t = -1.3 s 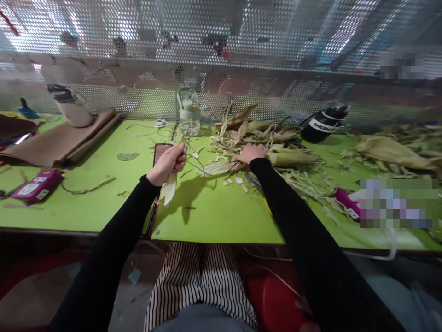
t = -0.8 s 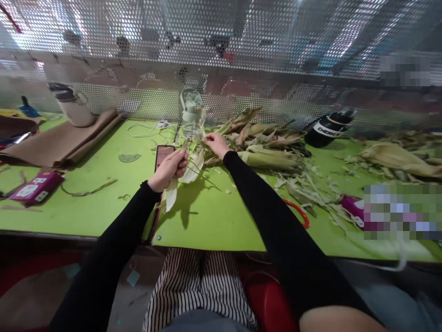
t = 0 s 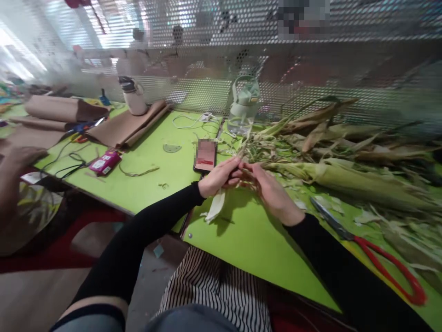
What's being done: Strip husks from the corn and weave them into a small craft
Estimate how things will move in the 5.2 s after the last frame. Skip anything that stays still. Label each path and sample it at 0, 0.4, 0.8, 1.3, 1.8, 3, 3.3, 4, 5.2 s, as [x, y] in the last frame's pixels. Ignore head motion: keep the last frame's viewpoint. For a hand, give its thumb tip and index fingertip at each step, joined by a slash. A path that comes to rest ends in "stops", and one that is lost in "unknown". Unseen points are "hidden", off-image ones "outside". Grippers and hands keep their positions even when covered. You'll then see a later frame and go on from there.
bunch of pale corn husk strips: [220, 196] [231, 213] [229, 219] [229, 210] [223, 197] [228, 204] [228, 210] [263, 217] [252, 211]
left hand: [246, 156]/[241, 168] [252, 169]/[246, 182] [250, 174]/[245, 188] [247, 172]/[246, 182] [238, 160]/[236, 169] [257, 176]/[255, 185] [261, 185]/[257, 197] [267, 223]/[259, 224] [251, 209]/[245, 210]
right hand: [255, 161]/[237, 165] [249, 190]/[245, 194] [249, 195]/[243, 200] [246, 190]/[242, 192] [283, 172]/[279, 174] [262, 192]/[263, 199] [262, 189]/[261, 194] [268, 192]/[268, 198] [257, 196]/[252, 200]

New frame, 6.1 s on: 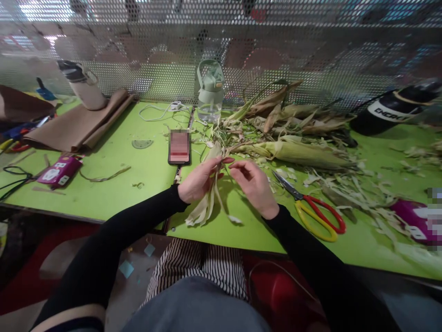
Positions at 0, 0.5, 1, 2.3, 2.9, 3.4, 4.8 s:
bunch of pale corn husk strips: [211, 189] [218, 188] [247, 174] [216, 174] [214, 169] [212, 167] [217, 166]
left hand: [223, 156]/[233, 163] [224, 158]/[225, 163] [243, 168]/[240, 173] [220, 191]/[215, 187] [218, 179]/[218, 181] [219, 177]/[220, 179] [225, 184]/[220, 177]
right hand: [229, 168]/[229, 167] [231, 169]/[228, 175] [248, 164]/[240, 168] [219, 180]/[221, 183] [221, 179]/[223, 183] [223, 177]/[224, 183] [224, 177]/[227, 178]

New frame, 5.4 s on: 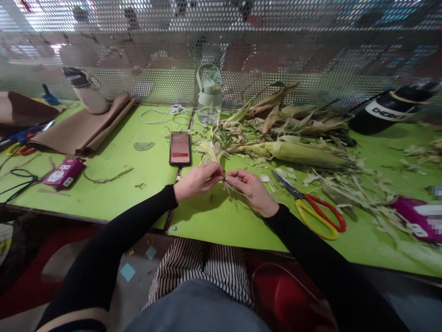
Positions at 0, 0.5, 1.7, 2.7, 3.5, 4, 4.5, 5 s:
left hand: [220, 176]/[219, 177] [219, 172]/[216, 177] [227, 172]/[220, 177] [224, 178]/[220, 179] [228, 176]/[219, 174] [231, 182]/[221, 180] [228, 179]/[221, 173] [227, 181]/[222, 169]
right hand: [226, 177]/[225, 178] [239, 168]/[239, 175] [225, 178]/[231, 186] [225, 177]/[222, 177] [226, 176]/[223, 172] [230, 175]/[230, 174] [227, 177]/[229, 181] [231, 173]/[233, 175]

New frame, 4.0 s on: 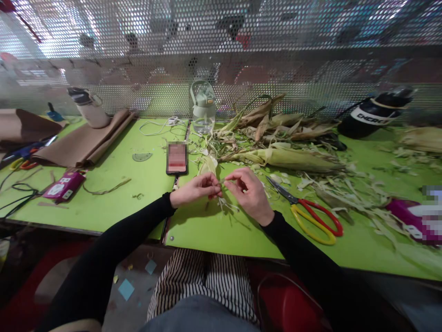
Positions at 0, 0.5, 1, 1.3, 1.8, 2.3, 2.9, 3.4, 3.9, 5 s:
bunch of pale corn husk strips: [214, 178] [213, 177] [218, 176] [219, 183] [221, 182] [218, 183] [219, 178] [225, 185] [220, 186] [219, 186]
left hand: [224, 189]/[216, 187] [222, 186]/[215, 180] [220, 188]/[215, 177] [217, 187]/[218, 181] [216, 185]/[223, 185] [213, 183]/[217, 183] [213, 174]/[210, 175] [220, 186]/[215, 192] [221, 178]/[215, 185] [225, 180]/[220, 193]
right hand: [223, 183]/[224, 181] [221, 184]/[223, 188] [224, 180]/[227, 182] [220, 186]/[221, 187] [222, 180]/[220, 185] [217, 185]/[218, 188] [224, 182]/[228, 188] [228, 183]/[230, 188] [214, 140]/[214, 141] [191, 127]/[186, 126]

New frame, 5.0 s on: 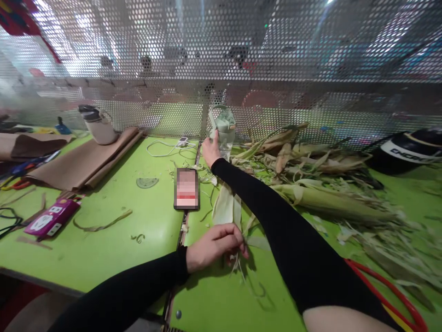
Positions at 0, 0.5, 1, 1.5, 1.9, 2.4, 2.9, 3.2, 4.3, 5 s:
bunch of pale corn husk strips: [239, 238] [241, 233] [242, 230] [238, 230] [235, 238] [243, 240] [244, 244] [244, 241] [252, 248] [235, 249]
clear water bottle with mint green lid: [222, 132] [222, 134] [231, 132] [235, 134] [237, 139] stops
left hand: [249, 235]/[239, 246] [252, 234]/[240, 244] [249, 230]/[240, 245] [239, 220]/[233, 232] [235, 225]/[229, 233] [244, 235]/[236, 236] [242, 236]/[233, 237] [241, 236]/[234, 236] [241, 236]/[232, 243] [268, 236]/[263, 234]
right hand: [200, 151]/[195, 149] [221, 133]/[242, 118] [226, 133]/[240, 120] [230, 142]/[237, 129] [238, 248]/[238, 236] [245, 241]/[245, 246] [255, 237]/[254, 237] [245, 252]/[239, 246] [248, 262]/[248, 267] [341, 268]/[328, 252]

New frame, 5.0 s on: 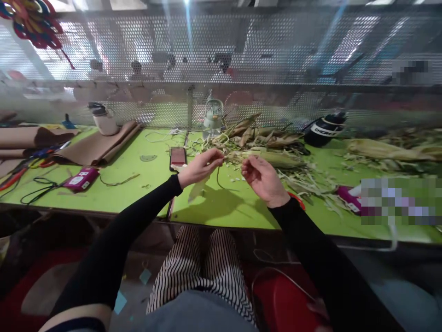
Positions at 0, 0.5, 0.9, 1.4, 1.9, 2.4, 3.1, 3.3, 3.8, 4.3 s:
bunch of pale corn husk strips: [207, 170] [209, 180] [208, 175] [206, 175] [212, 179] [220, 173] [228, 157] [238, 154] [257, 161] [253, 150]
scissors with red and yellow handles: [294, 198] [274, 194] [273, 194] [272, 188] [253, 198] [258, 181] [257, 188] stops
left hand: [223, 160]/[222, 161] [215, 162]/[212, 164] [213, 160]/[212, 160] [214, 158]/[213, 158] [219, 161]/[218, 162] [223, 157]/[220, 156] [216, 136]/[209, 135] [218, 142]/[213, 140] [217, 153]/[211, 152] [245, 162]/[240, 166]
right hand: [246, 159]/[248, 162] [274, 194]/[275, 195] [272, 203]/[275, 198] [263, 190]/[262, 200] [256, 186]/[241, 212] [256, 171]/[247, 193] [248, 183]/[253, 184] [232, 181]/[228, 182] [249, 154]/[245, 159] [244, 150]/[244, 156]

